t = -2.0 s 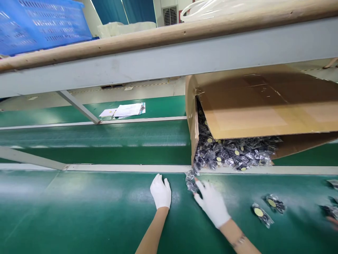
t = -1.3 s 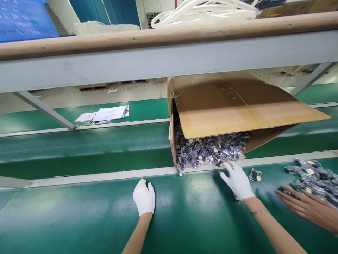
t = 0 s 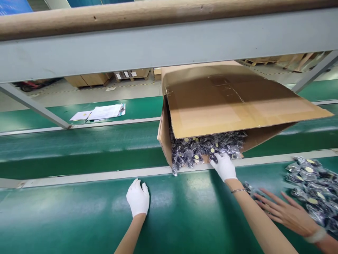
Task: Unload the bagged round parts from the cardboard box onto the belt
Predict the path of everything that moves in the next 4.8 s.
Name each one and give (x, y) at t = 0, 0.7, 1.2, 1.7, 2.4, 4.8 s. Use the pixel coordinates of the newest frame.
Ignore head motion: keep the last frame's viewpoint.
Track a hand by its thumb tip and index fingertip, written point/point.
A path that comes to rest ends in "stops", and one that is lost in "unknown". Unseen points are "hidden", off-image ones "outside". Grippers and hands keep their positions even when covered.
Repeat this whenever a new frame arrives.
cardboard box: (226, 111) (226, 111) (226, 111) (226, 111) (226, 111) (225, 125)
bagged round part: (213, 158) (216, 164) (269, 203) hidden hidden hidden
bagged round part: hidden (196, 159) (196, 159) (198, 161) (237, 193) hidden
left hand: (143, 183)/(140, 180) (143, 183)/(140, 180) (143, 183)/(141, 180) (143, 183)/(140, 180) (143, 183)/(140, 180) (170, 157)/(170, 160)
right hand: (214, 160)/(215, 156) (215, 167)/(216, 162) (227, 174)/(225, 167) (200, 164)/(198, 157) (240, 191)/(237, 189) (219, 154)/(216, 157)

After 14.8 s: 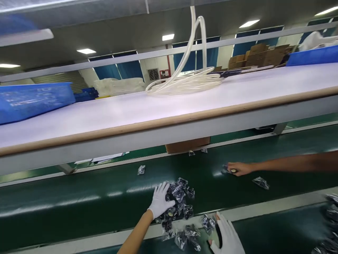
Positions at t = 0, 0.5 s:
bunch of bagged round parts: (177, 202) (167, 200)
left hand: (174, 199)/(169, 183) (173, 185)/(173, 181)
right hand: (212, 234)/(213, 217) (186, 187)/(188, 177)

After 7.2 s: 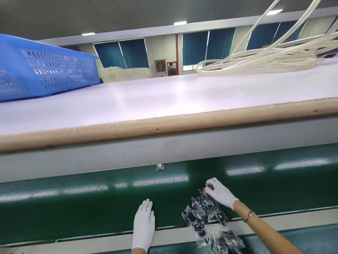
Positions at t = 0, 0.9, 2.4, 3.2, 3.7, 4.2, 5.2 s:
bunch of bagged round parts: (203, 214) (203, 214) (203, 214) (203, 214) (203, 214) (184, 203) (177, 192)
bagged round part: (208, 189) (209, 201) hidden hidden hidden hidden hidden
left hand: (151, 210)/(151, 202) (150, 209)/(151, 201) (151, 219)/(148, 208) (159, 190)/(154, 185) unknown
right hand: (205, 187)/(204, 185) (209, 207)/(204, 200) unknown

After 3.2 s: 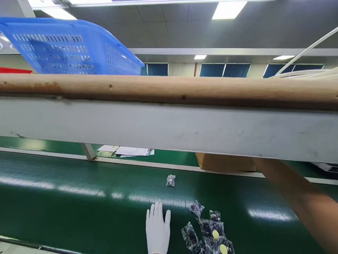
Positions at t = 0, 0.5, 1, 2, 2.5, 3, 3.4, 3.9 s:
bunch of bagged round parts: (209, 237) (209, 237) (198, 238) (191, 222) hidden hidden hidden hidden

